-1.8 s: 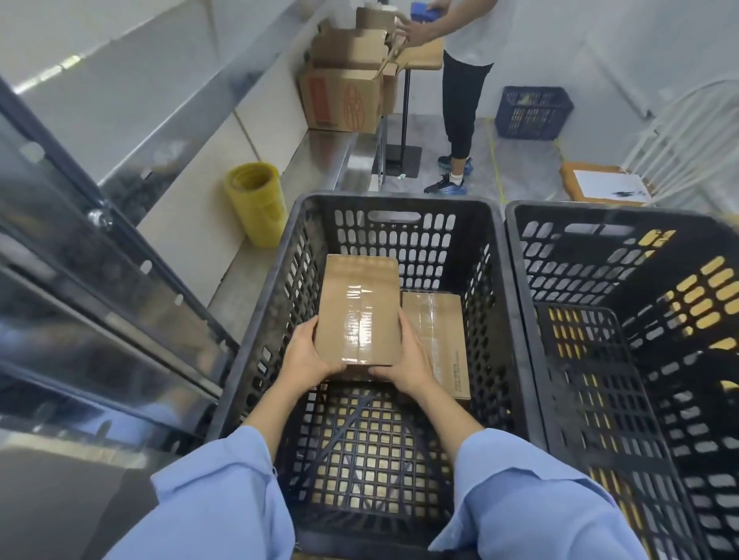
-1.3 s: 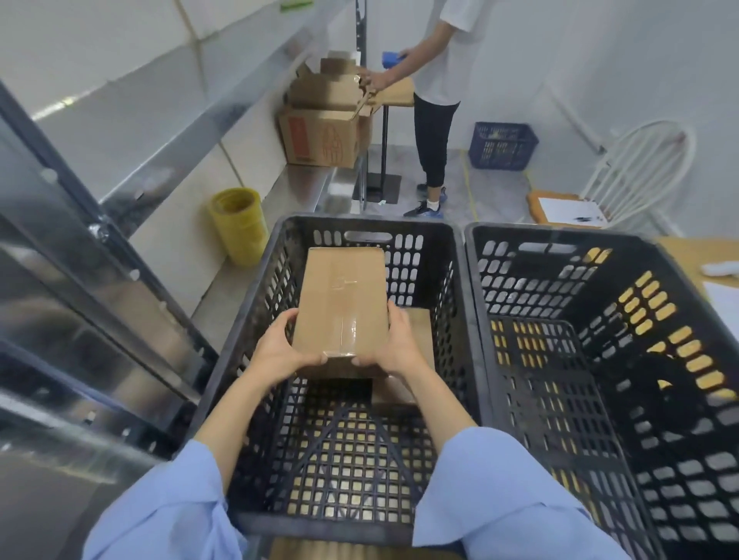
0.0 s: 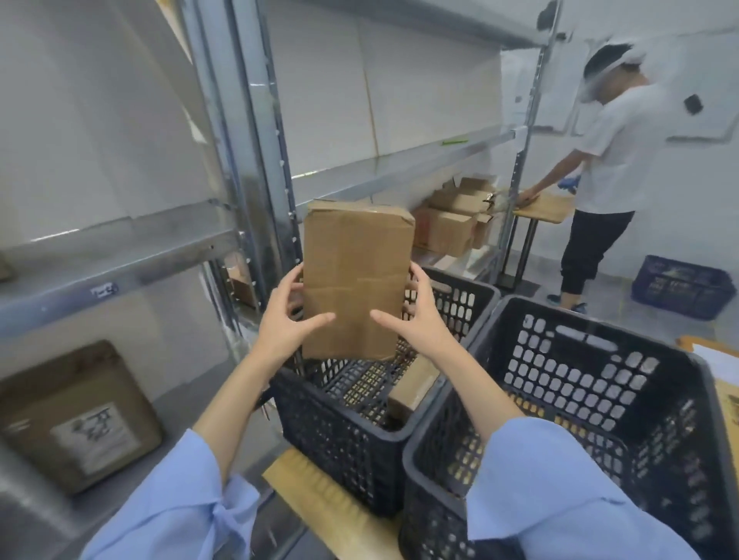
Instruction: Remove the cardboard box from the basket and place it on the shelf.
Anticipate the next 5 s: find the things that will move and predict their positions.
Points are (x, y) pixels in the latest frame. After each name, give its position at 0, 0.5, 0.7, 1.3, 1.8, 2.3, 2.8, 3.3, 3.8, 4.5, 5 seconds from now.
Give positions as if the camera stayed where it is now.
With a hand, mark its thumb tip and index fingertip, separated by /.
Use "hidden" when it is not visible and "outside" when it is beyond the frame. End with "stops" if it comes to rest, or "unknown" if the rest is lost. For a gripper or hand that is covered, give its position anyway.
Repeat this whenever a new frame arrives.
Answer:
cardboard box with red sticker: (356, 281) (246, 322) (143, 362) hidden hidden hidden hidden hidden outside (42, 146) (44, 145)
left hand: (335, 310)/(303, 261) (232, 369)/(168, 307) (146, 422)/(71, 353) outside unknown
right hand: (373, 310)/(408, 261) (276, 344)/(315, 265) (199, 378)/(239, 284) outside unknown

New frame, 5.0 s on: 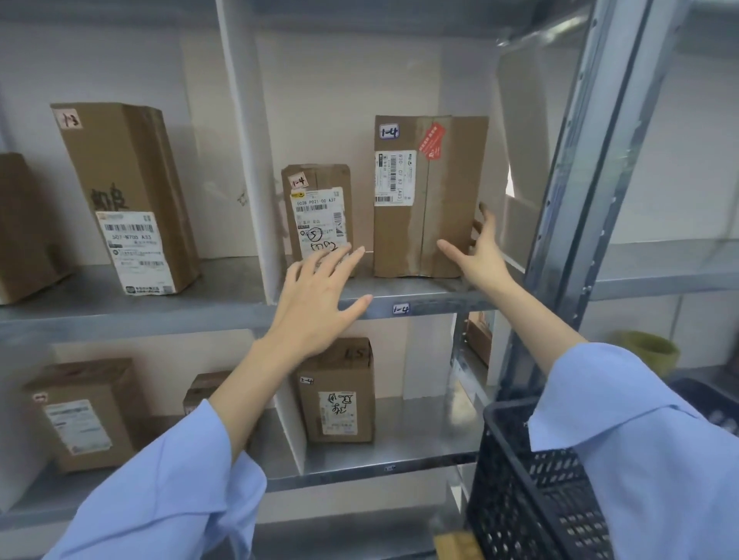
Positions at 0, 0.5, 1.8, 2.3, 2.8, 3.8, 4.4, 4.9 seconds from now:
small taped cardboard box with white label: outside outside outside (716, 542) (714, 539) (719, 451) outside outside
left hand: (367, 292)/(361, 246) (540, 352)/(539, 300) outside/(679, 518) outside/(658, 518) outside/(663, 520) (667, 493)/(677, 452) (725, 449)/(722, 389) (709, 426)/(675, 337)
right hand: (435, 237)/(480, 202) (576, 328)/(605, 286) outside outside (647, 559)/outside (672, 498)/outside outside (732, 419)/outside

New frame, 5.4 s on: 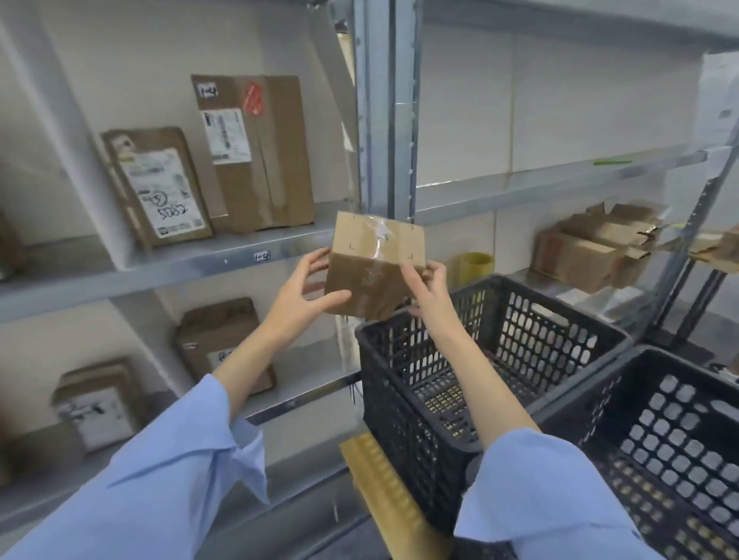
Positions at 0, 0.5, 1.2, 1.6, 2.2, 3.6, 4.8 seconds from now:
small taped cardboard box with white label: (374, 266) (298, 275) (253, 328) (236, 356) (228, 328) (303, 329) (301, 329)
left hand: (352, 290)/(331, 248) (274, 309)/(255, 268) (226, 363)/(221, 318) (222, 426)/(200, 370) (212, 391)/(190, 340) (255, 379)/(252, 353) (230, 370)/(219, 339)
right hand: (400, 266)/(415, 262) (317, 296)/(341, 260) (270, 380)/(307, 304) (256, 404)/(296, 338) (257, 367)/(281, 309) (309, 345)/(327, 316) (306, 348)/(322, 310)

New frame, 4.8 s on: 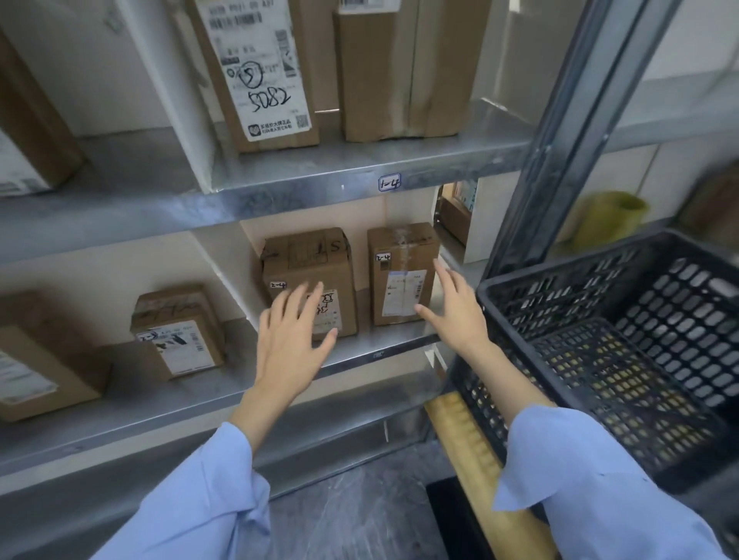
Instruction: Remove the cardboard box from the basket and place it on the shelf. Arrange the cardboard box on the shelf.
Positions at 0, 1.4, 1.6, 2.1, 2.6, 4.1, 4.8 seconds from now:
left hand: (332, 327)/(316, 284) (335, 307)/(313, 273) (333, 308)/(315, 268) (309, 202)/(285, 146) (320, 148)/(289, 107) outside outside
right hand: (416, 304)/(439, 258) (421, 282)/(418, 233) (419, 282)/(421, 231) (443, 191)/(451, 150) (425, 133)/(429, 91) (44, 230)/(37, 133) (18, 177)/outside

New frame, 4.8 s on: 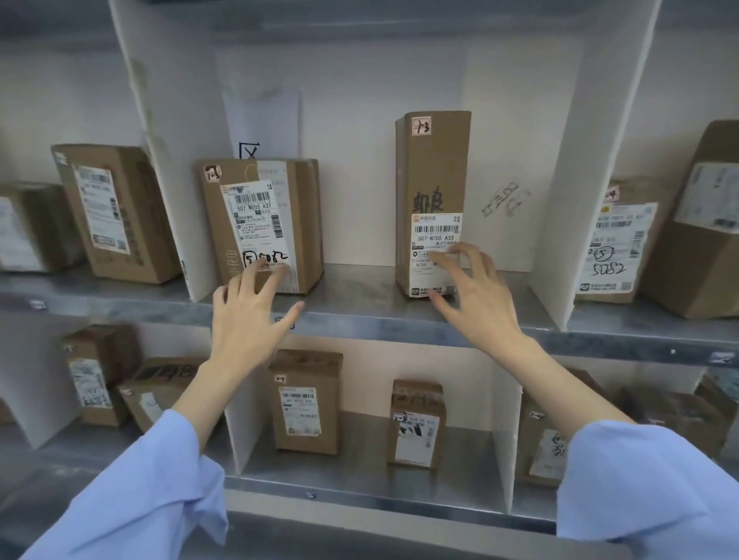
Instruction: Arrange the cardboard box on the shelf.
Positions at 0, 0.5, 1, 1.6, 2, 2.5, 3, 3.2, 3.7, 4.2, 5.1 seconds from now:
left hand: (299, 302)/(283, 273) (297, 307)/(281, 274) (292, 394)/(281, 355) (303, 410)/(294, 369) (302, 409)/(294, 373) (269, 424)/(267, 387) (82, 450)/(82, 405) (54, 441)/(50, 397) (58, 379)/(54, 363) (81, 373)/(87, 341) (25, 365)/(44, 343)
right hand: (435, 293)/(435, 258) (428, 294)/(430, 263) (414, 403)/(414, 375) (426, 446)/(428, 399) (428, 445)/(429, 403) (377, 433)/(383, 399) (203, 453)/(212, 421) (166, 443)/(173, 408) (162, 414)/(176, 376) (180, 412)/(192, 377) (129, 391)/(151, 358)

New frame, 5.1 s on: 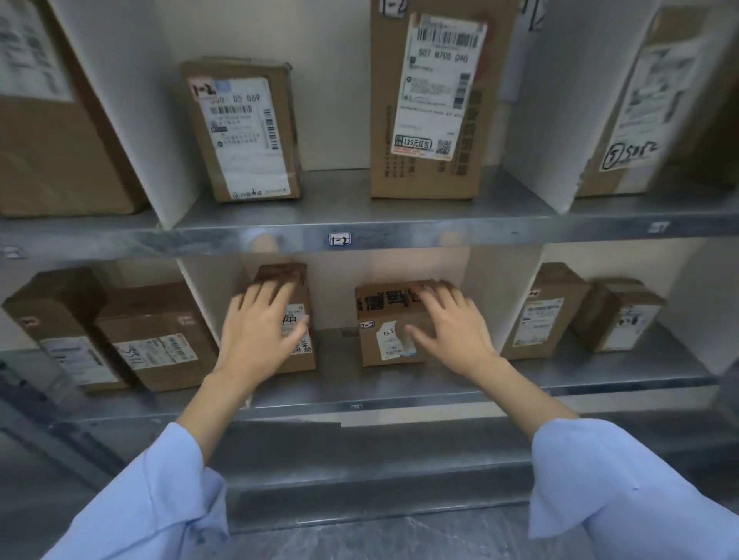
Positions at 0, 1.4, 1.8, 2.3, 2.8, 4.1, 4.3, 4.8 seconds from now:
left hand: (301, 317)/(285, 290) (293, 215)/(268, 186) (153, 264)/(128, 210) outside outside (27, 336)/(23, 301) (50, 335)/(40, 292) (57, 341)/(50, 302)
right hand: (410, 328)/(419, 290) (424, 199)/(430, 177) (282, 215)/(296, 187) (30, 283)/(35, 206) (41, 236)/(59, 191) (145, 345)/(141, 309) (163, 347)/(157, 308) (181, 344)/(169, 309)

